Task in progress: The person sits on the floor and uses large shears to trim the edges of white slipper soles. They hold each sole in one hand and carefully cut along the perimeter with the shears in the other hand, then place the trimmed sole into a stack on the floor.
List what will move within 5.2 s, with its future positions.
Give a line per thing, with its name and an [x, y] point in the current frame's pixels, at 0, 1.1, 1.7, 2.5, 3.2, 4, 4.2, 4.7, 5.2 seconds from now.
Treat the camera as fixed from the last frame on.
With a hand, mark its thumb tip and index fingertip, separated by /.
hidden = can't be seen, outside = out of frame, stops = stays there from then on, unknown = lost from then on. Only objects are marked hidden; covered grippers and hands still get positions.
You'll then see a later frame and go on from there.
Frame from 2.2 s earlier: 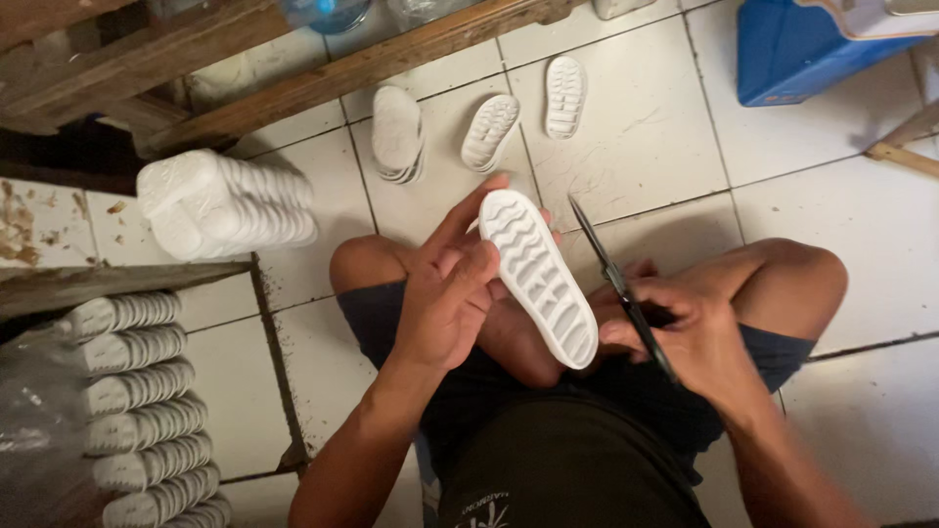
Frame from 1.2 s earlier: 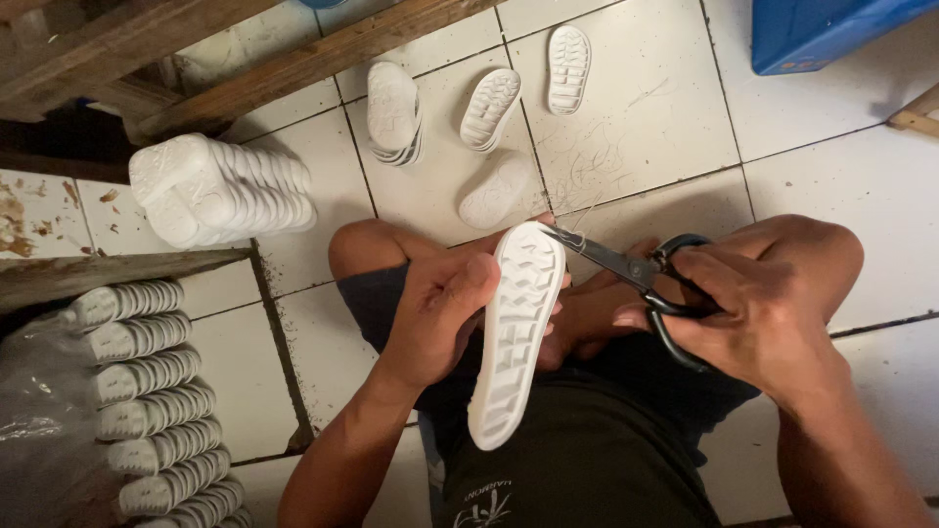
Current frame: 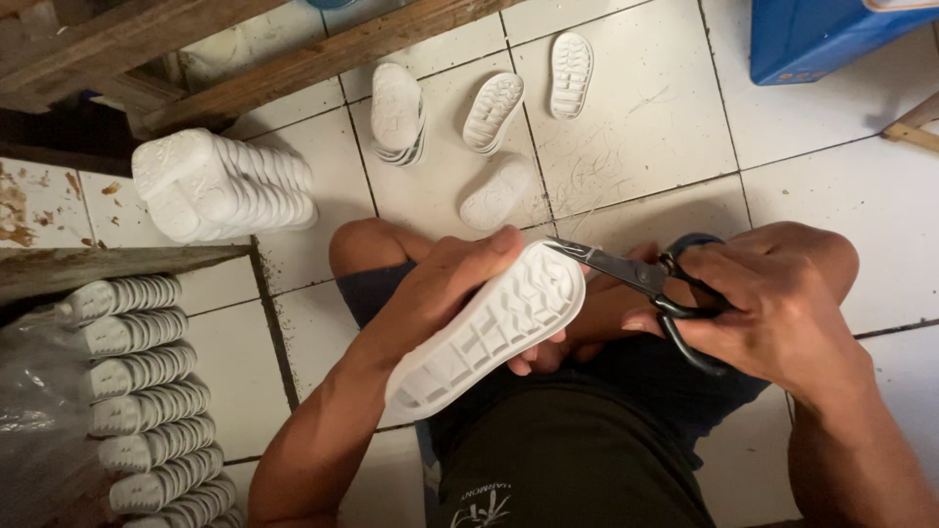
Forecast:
large black shears: [650, 280] [644, 289] [639, 283] [655, 289] [660, 131] [595, 245] [609, 247] [594, 270] [607, 260]
white slipper sole: [489, 331] [440, 252] [481, 266] [520, 248] [596, 94] [579, 77] stops
white slipper sole: [496, 191] [496, 191] [496, 191] [496, 191] [510, 186] [536, 241] [561, 246] [541, 263] [543, 294]
left hand: [506, 225]/[572, 275] [515, 302]/[474, 191] [536, 337]/[519, 226] [517, 240]/[556, 230] [527, 213]/[503, 166] [506, 209]/[511, 191] [522, 244]/[523, 173] [503, 225]/[530, 192] [498, 226]/[559, 248]
right hand: [645, 323]/[662, 302] [622, 334]/[649, 276] [643, 323]/[675, 279] [635, 307]/[643, 301] [618, 148]/[619, 158] [573, 262]/[568, 267] [597, 270]/[581, 283] [588, 297]/[608, 273] [615, 291]/[638, 257]

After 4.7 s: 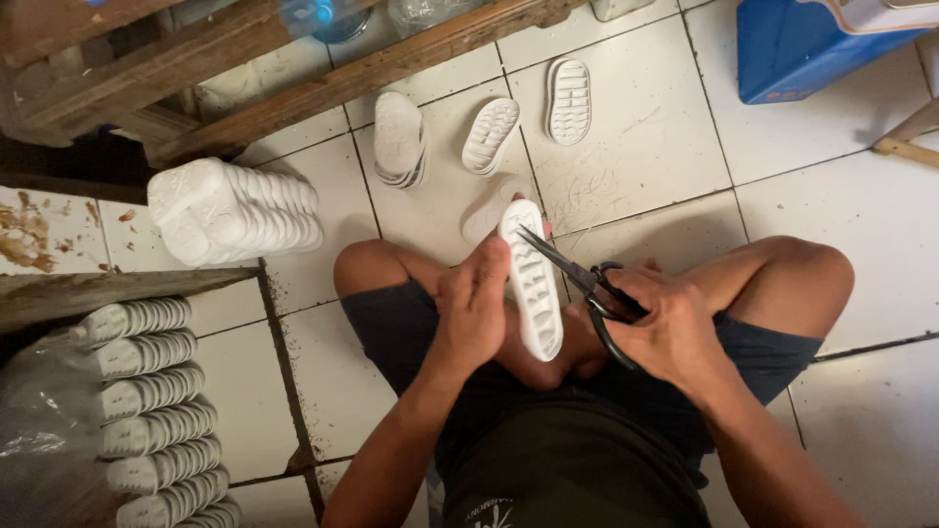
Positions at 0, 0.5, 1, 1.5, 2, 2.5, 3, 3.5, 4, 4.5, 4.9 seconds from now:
large black shears: [591, 286] [602, 276] [625, 295] [609, 309] [602, 283] [612, 284] [629, 288] [627, 229] [616, 295] [624, 297] [607, 299]
white slipper sole: [531, 280] [532, 310] [498, 264] [520, 278] [527, 303] [515, 339] [498, 361] [506, 320] [413, 283] [448, 277] [489, 282]
left hand: [499, 244]/[526, 212] [493, 245]/[554, 266] [450, 241]/[456, 178] [479, 273]/[478, 193] [482, 285]/[497, 222] [485, 286]/[540, 275] [495, 270]/[553, 303] [538, 292]/[566, 257] [517, 322]/[454, 213] [528, 345]/[483, 231] [544, 382]/[528, 259]
right hand: [585, 312]/[605, 288] [612, 307]/[633, 272] [612, 340]/[626, 304] [600, 342]/[625, 307] [607, 311]/[632, 276] [606, 316]/[646, 294] [634, 320]/[627, 315] [591, 297]/[585, 297] [609, 351]/[639, 292] [622, 337]/[619, 335] [612, 333]/[640, 307]

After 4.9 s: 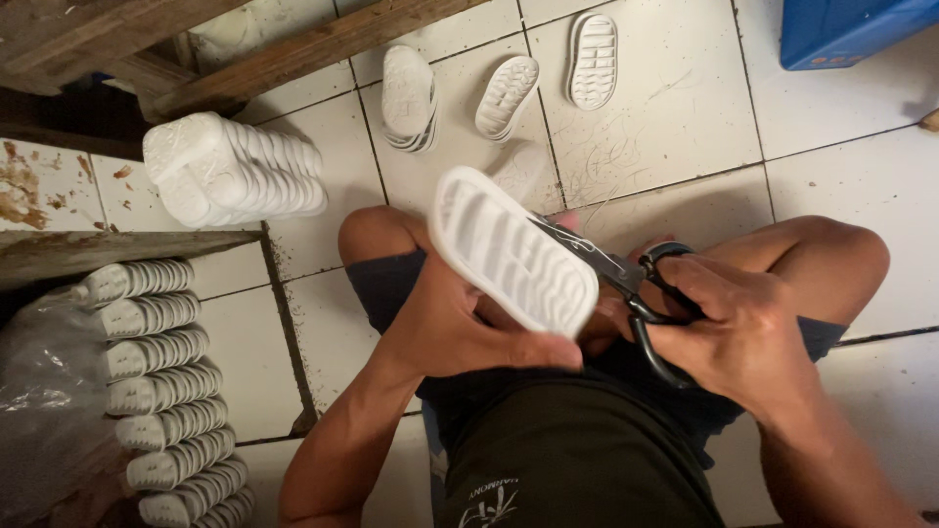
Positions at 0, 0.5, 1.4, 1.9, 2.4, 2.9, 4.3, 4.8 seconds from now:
large black shears: [627, 277] [669, 211] [619, 276] [638, 270] [634, 281] [646, 208] [607, 269] [654, 268]
white slipper sole: [514, 257] [575, 260] [564, 288] [546, 349] [474, 339] [538, 298] [538, 280] [578, 243]
left hand: [558, 363]/[547, 232] [531, 285]/[529, 161] [523, 265]/[515, 193] [500, 261]/[545, 232] [492, 235]/[543, 285] [587, 330]/[558, 224] [545, 352]/[568, 276] [598, 270]/[604, 245]
right hand: [630, 313]/[662, 286] [639, 281]/[647, 271] [643, 302]/[652, 268] [661, 294]/[674, 263] [651, 299]/[657, 279] [620, 263]/[614, 275] [628, 301]/[645, 266] [616, 300]/[615, 296]

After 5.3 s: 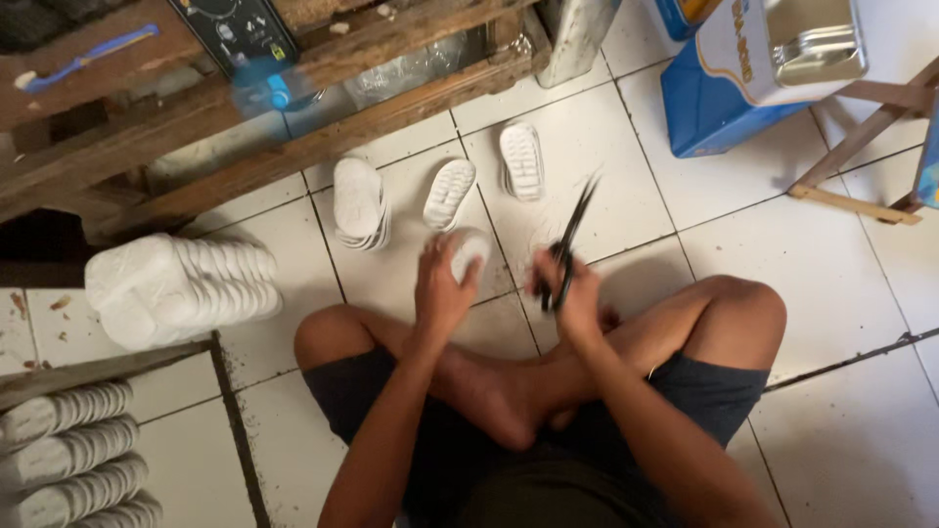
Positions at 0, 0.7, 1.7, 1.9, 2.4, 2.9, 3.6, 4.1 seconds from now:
large black shears: [565, 249] [564, 331] [564, 322] [567, 323] [583, 337] [583, 340] [600, 333] [574, 314]
white slipper sole: [468, 257] [413, 236] [512, 357] [513, 381] [508, 439] [489, 446] [428, 421] [432, 335]
left hand: [480, 254]/[455, 225] [367, 237]/[348, 200] [476, 333]/[466, 265] [466, 336]/[477, 278] [461, 341]/[513, 347] [462, 324]/[526, 356] [504, 321]/[545, 409] [502, 377]/[460, 281]
right hand: [537, 248]/[535, 259] [555, 353]/[562, 347] [579, 352]/[590, 320] [580, 355]/[592, 320] [594, 367]/[613, 326] [588, 379]/[613, 335] [579, 380]/[576, 352] [567, 363]/[574, 372]

